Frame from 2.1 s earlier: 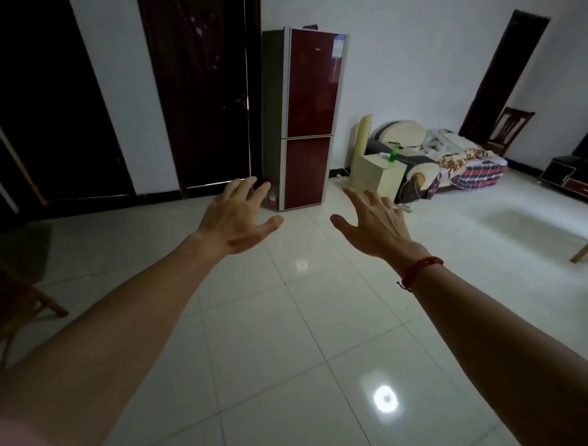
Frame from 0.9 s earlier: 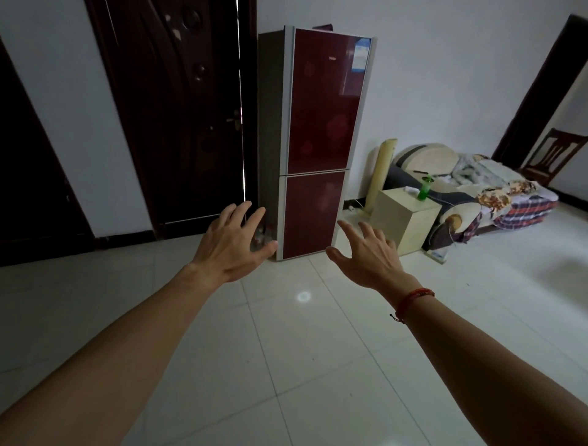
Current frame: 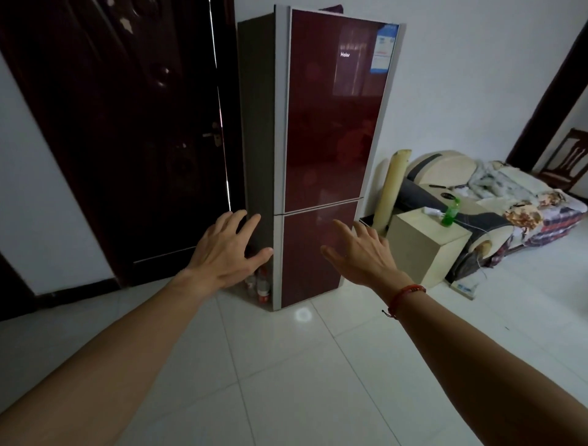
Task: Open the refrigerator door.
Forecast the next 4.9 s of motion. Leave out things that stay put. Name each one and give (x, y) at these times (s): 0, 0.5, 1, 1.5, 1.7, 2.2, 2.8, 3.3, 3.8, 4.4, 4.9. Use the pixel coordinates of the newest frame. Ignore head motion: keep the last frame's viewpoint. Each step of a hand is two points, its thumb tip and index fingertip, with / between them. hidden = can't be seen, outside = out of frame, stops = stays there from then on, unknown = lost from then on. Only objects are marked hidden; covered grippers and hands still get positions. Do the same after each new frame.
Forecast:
dark red upper refrigerator door: (331, 112) (331, 112) (331, 112) (331, 112) (331, 112) (332, 104) (331, 102) (333, 104) (339, 111) (370, 119) (389, 122)
left hand: (270, 248)/(255, 212) (280, 180)/(269, 162) (271, 155)/(263, 139) (272, 136)/(266, 123) (274, 131)/(267, 118) (281, 104)/(270, 102) (279, 105)/(274, 105) (292, 111)/(290, 109) (320, 122)/(317, 116) (348, 130)/(352, 128) (356, 138)/(363, 135)
right hand: (322, 246)/(334, 218) (314, 183)/(322, 166) (297, 154)/(306, 140) (291, 137)/(302, 121) (292, 133)/(302, 118) (289, 132)/(302, 112) (286, 136)/(299, 115) (290, 141)/(311, 117) (306, 144)/(332, 123) (357, 155)/(371, 136) (398, 162)/(411, 143)

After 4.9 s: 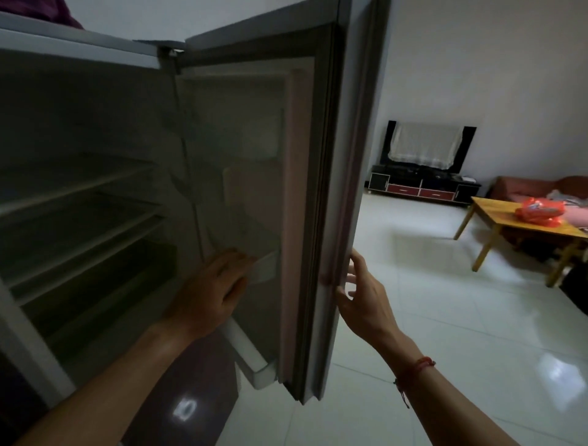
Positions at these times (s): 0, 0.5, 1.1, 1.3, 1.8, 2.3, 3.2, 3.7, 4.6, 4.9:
dark red upper refrigerator door: (266, 207) (276, 189) (279, 173) (283, 169) (286, 164) (288, 164) (302, 170) stops
left hand: (246, 275)/(252, 258) (299, 259)/(307, 239) (327, 242)/(334, 221) (336, 234)/(343, 215) (340, 225)/(345, 201) (342, 217)/(342, 193) (204, 244)/(180, 214) (68, 282)/(23, 242) (199, 240)/(173, 208) (267, 242)/(253, 207)
right hand: (335, 287)/(342, 249) (348, 266)/(373, 229) (366, 234)/(385, 203) (371, 219)/(386, 195) (370, 205)/(376, 183) (370, 199)/(379, 184) (247, 214)/(259, 177) (144, 243)/(151, 190) (247, 227)/(253, 185) (315, 234)/(329, 194)

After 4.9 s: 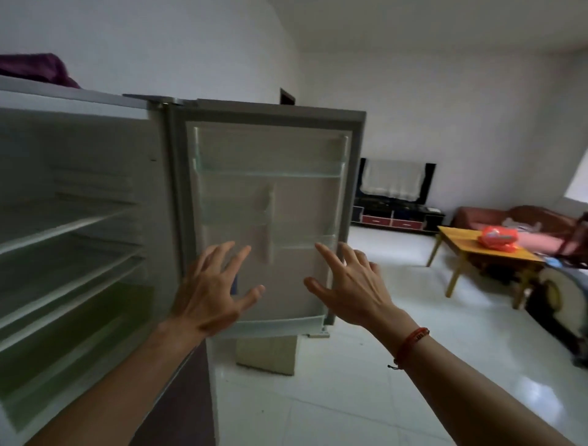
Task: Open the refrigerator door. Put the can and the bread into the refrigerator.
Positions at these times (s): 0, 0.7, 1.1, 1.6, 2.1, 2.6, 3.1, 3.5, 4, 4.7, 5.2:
left hand: (260, 285)/(246, 250) (495, 379)/(477, 319) outside/(569, 354) outside (584, 338)/(560, 302) (552, 282)/(539, 264) (572, 256)/(560, 244) (570, 241)/(558, 231) (551, 228)/(542, 221) (553, 218)/(545, 214) (554, 216)/(545, 213)
right hand: (306, 276)/(318, 237) outside outside outside outside outside outside outside (572, 236)/(582, 231) (572, 225)/(578, 222) (567, 223)/(572, 220)

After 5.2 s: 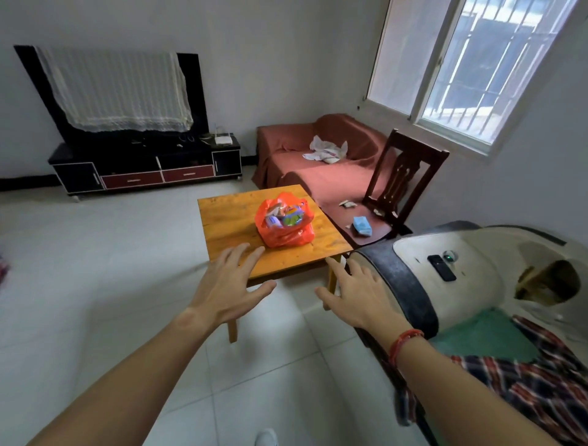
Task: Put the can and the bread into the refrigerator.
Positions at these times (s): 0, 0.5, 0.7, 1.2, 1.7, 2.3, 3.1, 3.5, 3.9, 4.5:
purple and blue drink can: (274, 222) (274, 222) (274, 222) (274, 222) (274, 222) (276, 220) (276, 232) (278, 234) (277, 221) (268, 162)
packaged brown bread slice: (275, 209) (275, 209) (275, 209) (275, 209) (275, 209) (275, 209) (275, 209) (275, 208) (280, 190) (290, 135)
left hand: (275, 280)/(261, 246) (276, 214)/(268, 195) (280, 199)/(272, 186) (284, 188)/(276, 178) (282, 195)/(273, 188) (282, 212)/(273, 212) (283, 220)/(266, 224) (281, 221)/(270, 224) (283, 211)/(272, 210) (277, 156)/(265, 147)
right hand: (317, 284)/(329, 254) (304, 210)/(313, 195) (303, 198)/(310, 184) (300, 187)/(303, 179) (293, 191)/(294, 187) (283, 194)/(285, 196) (274, 206)/(284, 212) (276, 206)/(281, 209) (281, 188)/(287, 190) (297, 139)/(296, 131)

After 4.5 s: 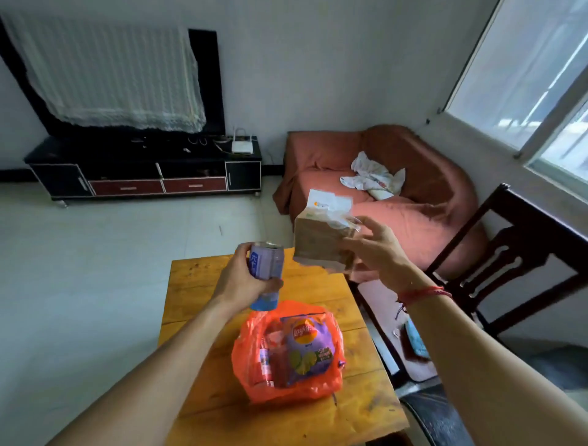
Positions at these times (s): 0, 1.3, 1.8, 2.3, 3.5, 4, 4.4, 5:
purple and blue drink can: (266, 275) (157, 29) outside hidden hidden hidden hidden hidden
packaged brown bread slice: (323, 237) (359, 29) (250, 55) outside hidden hidden hidden hidden
left hand: (283, 283)/(262, 249) (186, 50)/outside (35, 97)/outside unknown
right hand: (339, 246)/(340, 224) (385, 57)/outside (283, 82)/(285, 7) outside unknown

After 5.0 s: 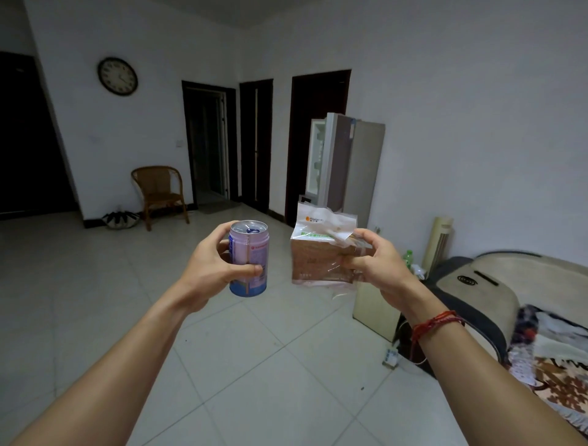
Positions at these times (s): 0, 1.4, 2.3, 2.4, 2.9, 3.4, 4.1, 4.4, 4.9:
purple and blue drink can: (249, 258) (237, 179) (248, 162) (248, 160) (248, 157) (264, 156) (295, 151) (304, 149) (322, 145)
packaged brown bread slice: (324, 249) (265, 180) (268, 164) (267, 162) (264, 159) (279, 159) (307, 153) (315, 152) (332, 147)
left hand: (260, 271)/(249, 225) (242, 183)/(237, 168) (251, 165)/(248, 155) (250, 164)/(247, 154) (250, 160)/(249, 152) (265, 159)/(265, 152) (295, 153)/(296, 146) (305, 152)/(306, 145) (322, 147)/(323, 142)
right hand: (340, 265)/(338, 237) (271, 184)/(271, 174) (271, 167)/(271, 161) (269, 165)/(270, 159) (266, 161)/(267, 156) (280, 161)/(283, 157) (307, 155)/(310, 152) (316, 154)/(318, 150) (331, 149)/(335, 145)

